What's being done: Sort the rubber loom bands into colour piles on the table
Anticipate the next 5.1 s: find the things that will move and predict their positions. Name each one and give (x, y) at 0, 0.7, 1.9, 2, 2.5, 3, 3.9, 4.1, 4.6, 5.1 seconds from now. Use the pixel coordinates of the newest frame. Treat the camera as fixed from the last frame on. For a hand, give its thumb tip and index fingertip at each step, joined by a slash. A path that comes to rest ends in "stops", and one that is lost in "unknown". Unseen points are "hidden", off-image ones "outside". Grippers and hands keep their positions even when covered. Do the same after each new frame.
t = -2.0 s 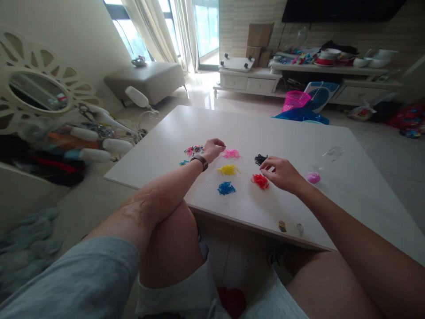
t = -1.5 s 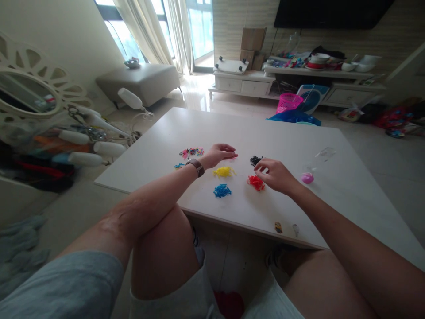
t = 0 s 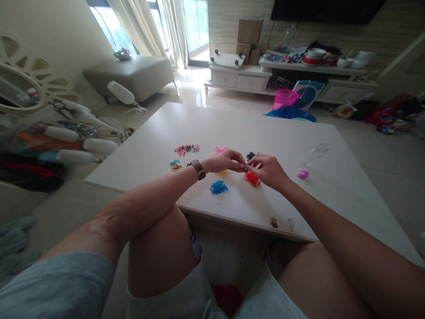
black loom band: (246, 166) (258, 162) (263, 160) hidden hidden hidden hidden hidden hidden hidden
left hand: (247, 168)/(245, 167) (221, 180)/(224, 180) (201, 143)/(199, 147) (190, 139)/(189, 142) (183, 152)/(180, 149) (182, 156)/(178, 154) (182, 152)/(179, 149) (183, 152)/(179, 149) (178, 147)/(173, 146) (178, 156)/(176, 152)
right hand: (246, 167)/(247, 170) (259, 162)/(259, 165) (266, 157)/(265, 158) (265, 160)/(264, 160) (263, 162)/(262, 162) stops

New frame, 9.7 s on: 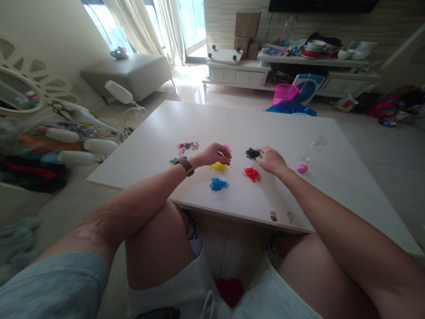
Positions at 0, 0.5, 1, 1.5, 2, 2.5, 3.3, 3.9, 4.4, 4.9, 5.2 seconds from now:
red loom band: hidden (232, 160) (235, 161) (235, 163) (237, 165) (236, 164) (236, 163) (245, 160) (257, 170) hidden hidden
pink loom band: hidden (231, 159) (234, 160) (234, 163) (236, 164) (235, 163) (234, 162) (219, 148) hidden hidden hidden
left hand: (233, 163)/(230, 160) (234, 163)/(232, 158) (237, 165)/(234, 162) (238, 165)/(233, 163) (239, 167)/(235, 164) (238, 168)/(234, 165) (236, 164)/(235, 163) (220, 151)/(220, 149) (204, 142)/(205, 140) (182, 139)/(183, 137) (182, 157)/(181, 156)
right hand: (258, 158)/(257, 151) (243, 160)/(240, 158) (237, 163)/(235, 164) (235, 164)/(235, 165) (239, 162)/(240, 165) (238, 163)/(238, 166) (239, 164)/(237, 166) (249, 159)/(247, 160) (260, 172)/(259, 172) (259, 167)/(258, 168) (259, 167)/(258, 168)

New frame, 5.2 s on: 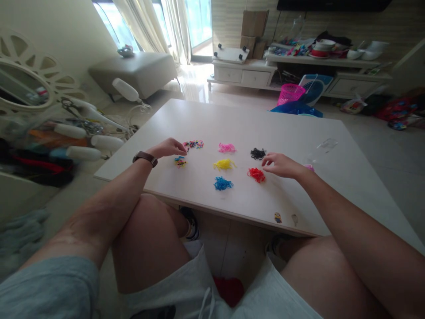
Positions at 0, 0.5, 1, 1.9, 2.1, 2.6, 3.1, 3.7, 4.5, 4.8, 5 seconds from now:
black loom band: hidden hidden hidden hidden hidden hidden hidden hidden (199, 156) (221, 169) (234, 177)
left hand: (187, 156)/(185, 154) (185, 162)/(184, 161) (185, 163)/(184, 161) (189, 155)/(189, 153) (188, 156)/(188, 154) (185, 163)/(187, 161) (190, 158)/(188, 154) (191, 155)/(191, 152) (199, 155)/(199, 153) (220, 168)/(222, 165) (235, 180)/(236, 176)
right hand: (264, 168)/(262, 169) (263, 169)/(262, 170) (263, 169)/(262, 170) (261, 170)/(261, 171) (261, 170)/(261, 171) (260, 171)/(260, 172) (260, 171)/(260, 172) (259, 173)/(260, 174) (258, 173)/(259, 173) (250, 168)/(250, 171) (239, 175)/(236, 174)

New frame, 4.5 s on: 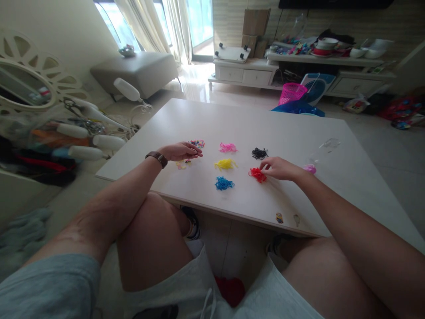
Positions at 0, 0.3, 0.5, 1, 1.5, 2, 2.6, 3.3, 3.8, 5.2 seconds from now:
black loom band: (201, 156) (222, 169) (236, 177) (243, 175) (243, 172) (243, 172) (244, 171) (243, 171) (244, 170) (263, 155)
left hand: (200, 155)/(201, 153) (222, 168)/(223, 165) (236, 180)/(237, 176) (243, 178)/(242, 175) (244, 169)/(241, 174) (240, 172)/(242, 174) (244, 170)/(242, 175) (246, 173)/(241, 176) (246, 172)/(241, 173) (245, 163)/(243, 165)
right hand: (260, 173)/(260, 173) (251, 168)/(251, 171) (240, 175)/(238, 174) (245, 176)/(245, 179) (247, 172)/(246, 174) (248, 170)/(247, 173) (247, 170)/(246, 172) (245, 171)/(246, 175) (246, 170)/(247, 174) (263, 153)/(263, 157)

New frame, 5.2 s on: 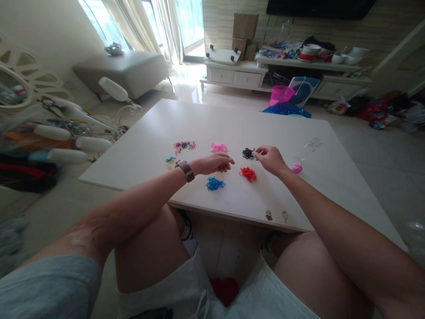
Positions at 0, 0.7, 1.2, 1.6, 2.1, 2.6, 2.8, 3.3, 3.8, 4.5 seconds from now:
red loom band: (229, 167) (232, 168) (231, 166) (231, 167) (240, 163) (248, 163) (248, 163) (252, 167) (254, 172) hidden
yellow loom band: (227, 167) (230, 168) (229, 167) (230, 168) (230, 165) (215, 158) (213, 162) hidden hidden hidden
left hand: (235, 163)/(233, 165) (230, 167)/(232, 161) (230, 166)/(232, 160) (232, 166)/(234, 162) (232, 162)/(228, 160) (219, 158)/(212, 159) (215, 162)/(211, 162) (215, 159)/(209, 160) (194, 142)/(192, 143) (190, 152)/(191, 150)
right hand: (252, 153)/(253, 157) (256, 149)/(257, 152) (231, 170)/(232, 168) (230, 168)/(231, 169) (242, 162)/(241, 164) (249, 163)/(249, 164) (249, 163)/(249, 165) (257, 168)/(252, 169) (257, 173)/(254, 173) (255, 172)/(252, 172)

